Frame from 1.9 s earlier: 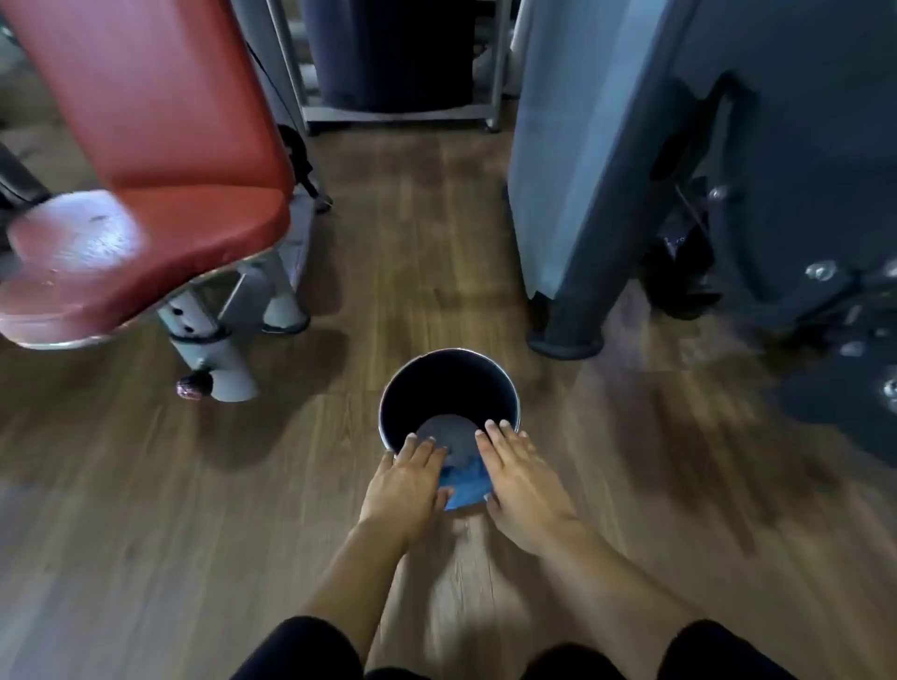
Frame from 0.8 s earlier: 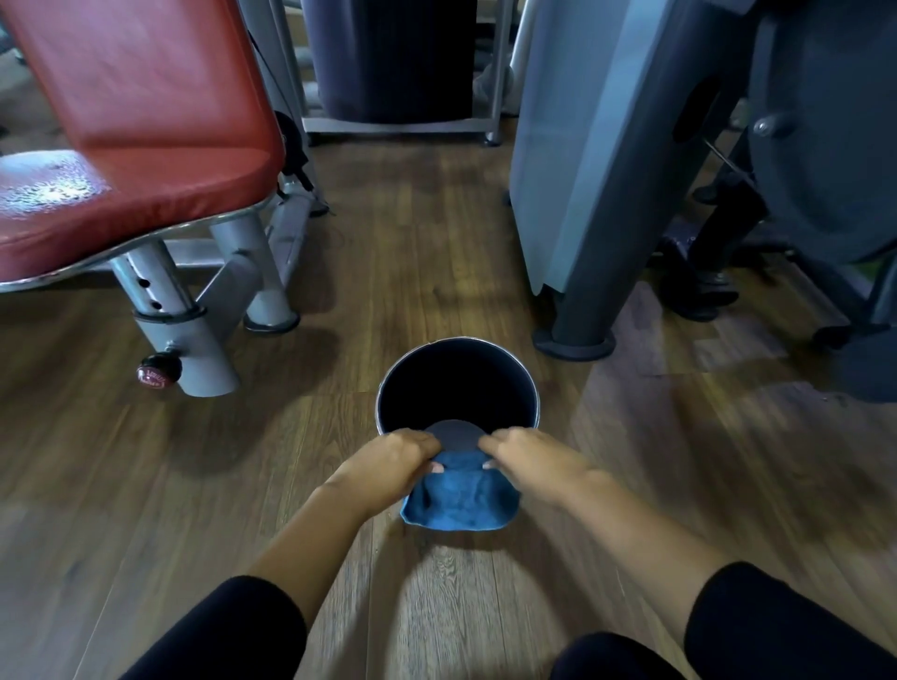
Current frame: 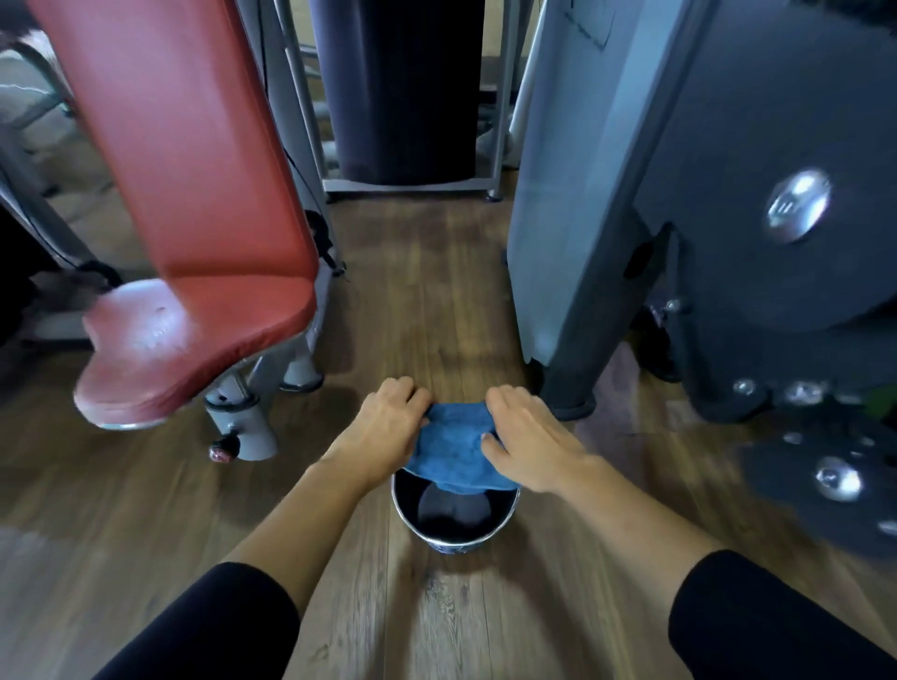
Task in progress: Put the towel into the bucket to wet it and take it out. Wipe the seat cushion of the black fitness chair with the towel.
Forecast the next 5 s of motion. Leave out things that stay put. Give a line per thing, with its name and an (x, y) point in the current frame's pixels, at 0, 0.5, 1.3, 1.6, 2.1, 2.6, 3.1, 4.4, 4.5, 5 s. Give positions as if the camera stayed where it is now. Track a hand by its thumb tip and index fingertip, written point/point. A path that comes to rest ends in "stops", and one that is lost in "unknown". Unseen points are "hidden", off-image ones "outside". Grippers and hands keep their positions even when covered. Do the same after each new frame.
blue towel: (457, 447) (499, 220) hidden hidden hidden outside outside outside outside outside
left hand: (416, 425)/(416, 416) (399, 262)/(391, 158) unknown
right hand: (483, 429)/(496, 421) (587, 151)/(622, 151) unknown

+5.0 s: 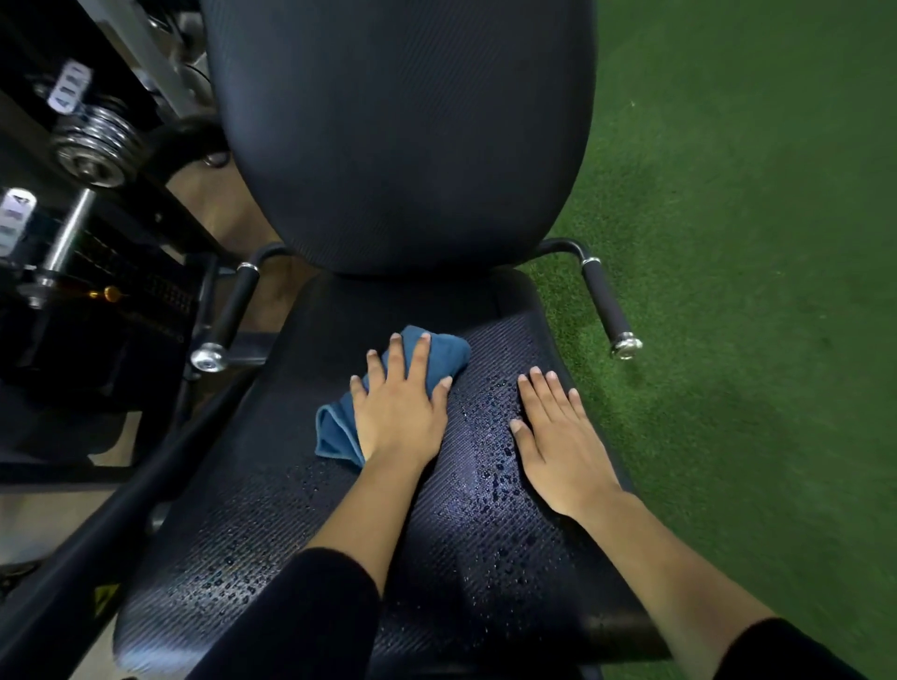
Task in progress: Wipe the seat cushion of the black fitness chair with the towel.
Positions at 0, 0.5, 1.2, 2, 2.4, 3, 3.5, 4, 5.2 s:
blue towel: (392, 397) (407, 423) (395, 401) (358, 361) (318, 336) (359, 351) (331, 354) (303, 355) (339, 340)
left hand: (446, 376)/(422, 331) (462, 412)/(471, 358) (438, 374)/(433, 333) (400, 344)/(406, 309) (345, 310)/(341, 281) (396, 342)/(411, 319) (356, 337)/(370, 310) (327, 336)/(327, 308) (361, 320)/(364, 288)
right hand: (516, 414)/(526, 366) (513, 399)/(518, 353) (492, 377)/(503, 331) (461, 344)/(476, 306) (465, 341)/(477, 304) (476, 345)/(491, 308) (439, 348)/(453, 308) (440, 350)/(453, 312) (477, 340)/(490, 303)

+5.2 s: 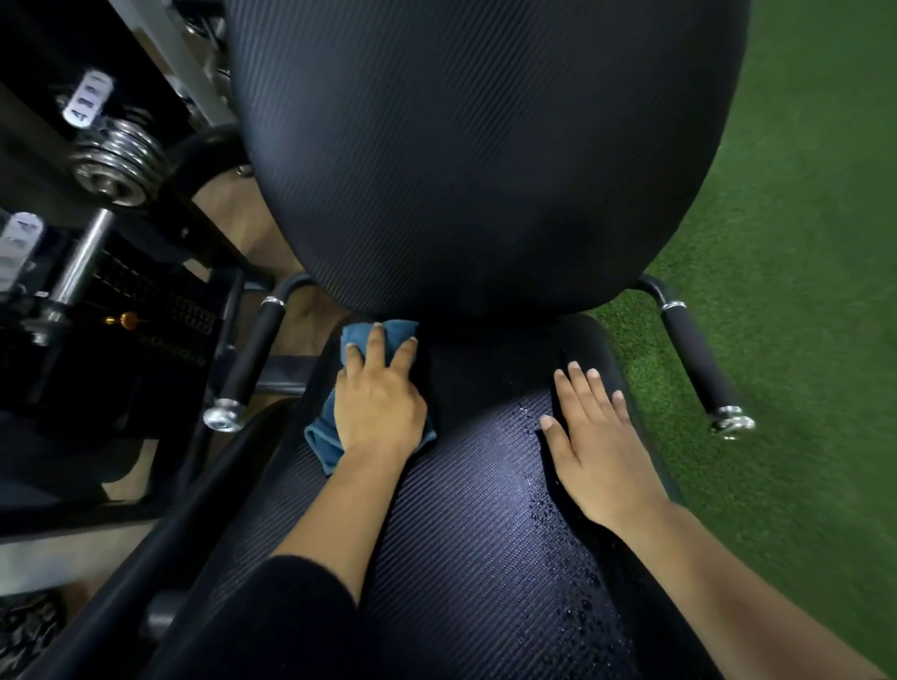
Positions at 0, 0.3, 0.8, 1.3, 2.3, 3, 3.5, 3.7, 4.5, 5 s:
blue towel: (373, 398) (345, 388) (347, 383) (455, 390) (467, 439) (456, 411) (563, 383) (558, 376) (563, 376) (535, 385)
left hand: (399, 376)/(404, 335) (368, 354)/(343, 314) (374, 345)/(337, 309) (504, 379)/(495, 325) (457, 391)/(458, 340) (379, 388)/(369, 345) (397, 378)/(383, 337) stops
right hand: (545, 412)/(559, 362) (527, 405)/(542, 358) (524, 398)/(537, 349) (557, 411)/(566, 362) (546, 418)/(565, 367) (424, 392)/(448, 332) (539, 357)/(596, 317) (535, 347)/(603, 314) (553, 351)/(598, 314) (517, 357)/(564, 316)

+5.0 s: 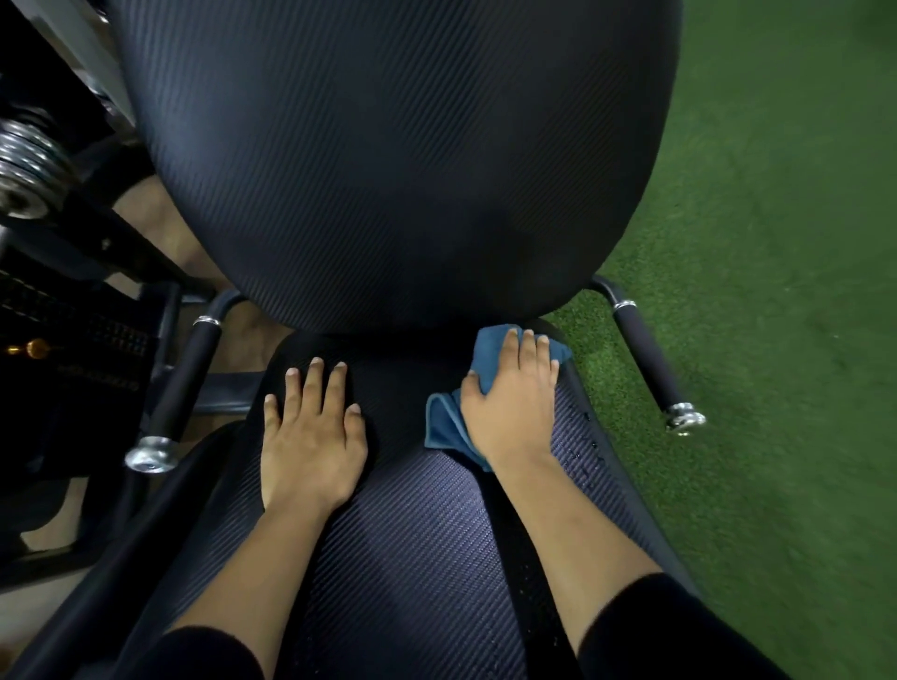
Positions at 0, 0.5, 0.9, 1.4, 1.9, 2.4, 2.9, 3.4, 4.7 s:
blue towel: (495, 397) (532, 421) (554, 423) (544, 398) (546, 399) (599, 488) (616, 529) (590, 592) (517, 520)
left hand: (348, 402)/(331, 355) (357, 402)/(335, 358) (453, 391)/(426, 349) (456, 389)/(434, 346) (459, 386)/(440, 343) (455, 391)/(434, 349) (416, 484)/(405, 424) (391, 518)/(380, 454) (411, 496)/(402, 437)
right hand: (474, 370)/(519, 324) (526, 395)/(577, 360) (542, 388)/(598, 380) (539, 355)/(590, 336) (541, 344)/(585, 341) (586, 425)/(612, 420) (612, 460)/(636, 440) (543, 577)/(541, 495) (473, 493)/(487, 422)

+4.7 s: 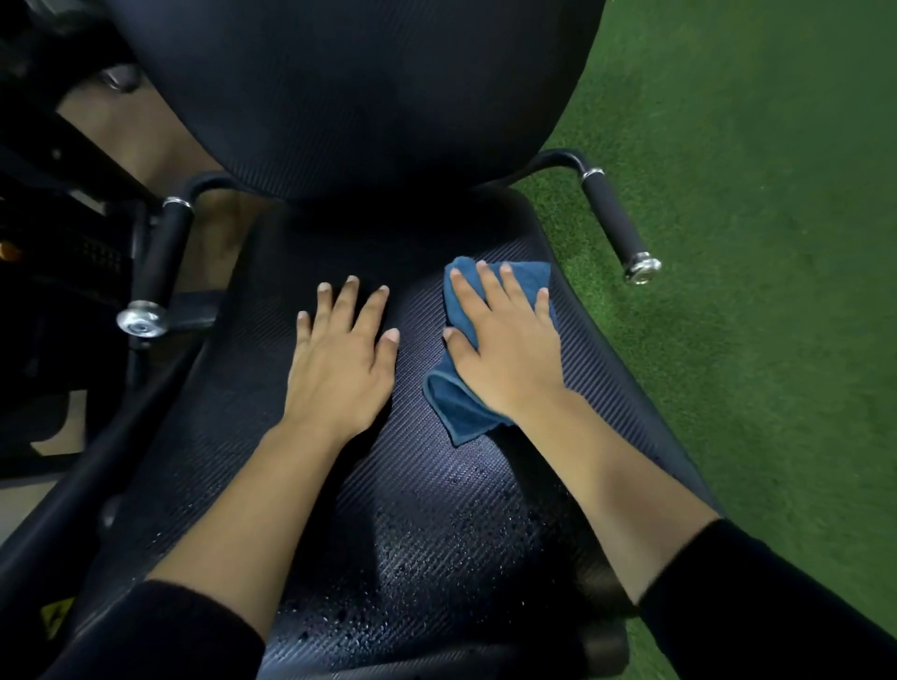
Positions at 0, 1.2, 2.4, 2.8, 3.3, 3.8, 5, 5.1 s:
blue towel: (488, 348) (439, 328) (466, 256) (323, 275) (380, 280) (299, 280) (311, 294) (353, 284)
left hand: (390, 327)/(378, 280) (490, 294)/(462, 241) (506, 237)/(523, 217) (348, 248)/(346, 222) (409, 255)/(416, 219) (335, 260)/(340, 227) (337, 260)/(337, 224) (385, 254)/(382, 222)
right hand: (446, 326)/(458, 264) (537, 305)/(556, 261) (550, 305)/(563, 257) (480, 262)/(505, 220) (474, 274)/(498, 234) (472, 274)/(499, 232) (523, 293)/(557, 247) (530, 297)/(564, 253)

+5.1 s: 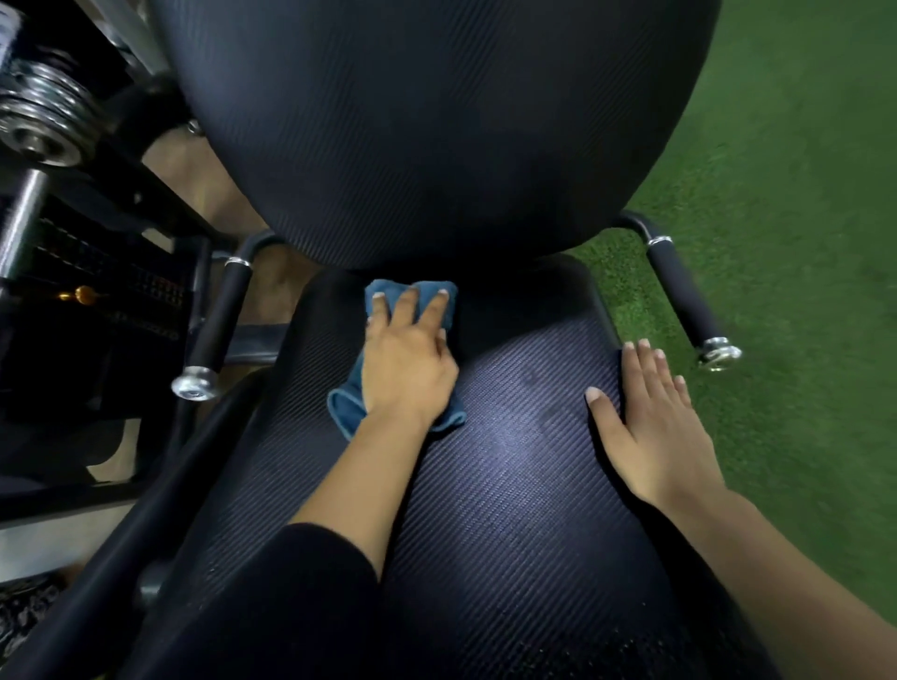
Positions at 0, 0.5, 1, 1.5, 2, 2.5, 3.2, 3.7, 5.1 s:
blue towel: (402, 359) (501, 351) (532, 344) (537, 350) (523, 385) (458, 388) (270, 453) (304, 338) (268, 547)
left hand: (437, 331)/(435, 295) (541, 330)/(558, 293) (583, 325)/(594, 294) (582, 330)/(600, 298) (568, 366)/(579, 332) (493, 364)/(502, 328) (299, 413)/(287, 367) (310, 297)/(294, 266) (313, 513)/(307, 462)
right hand: (593, 388)/(631, 337) (622, 410)/(652, 357) (658, 435)/(674, 378) (661, 438)/(672, 380) (674, 453)/(683, 394) (612, 408)/(632, 352) (448, 396)/(470, 338) (417, 385)/(448, 326) (456, 466)/(472, 398)

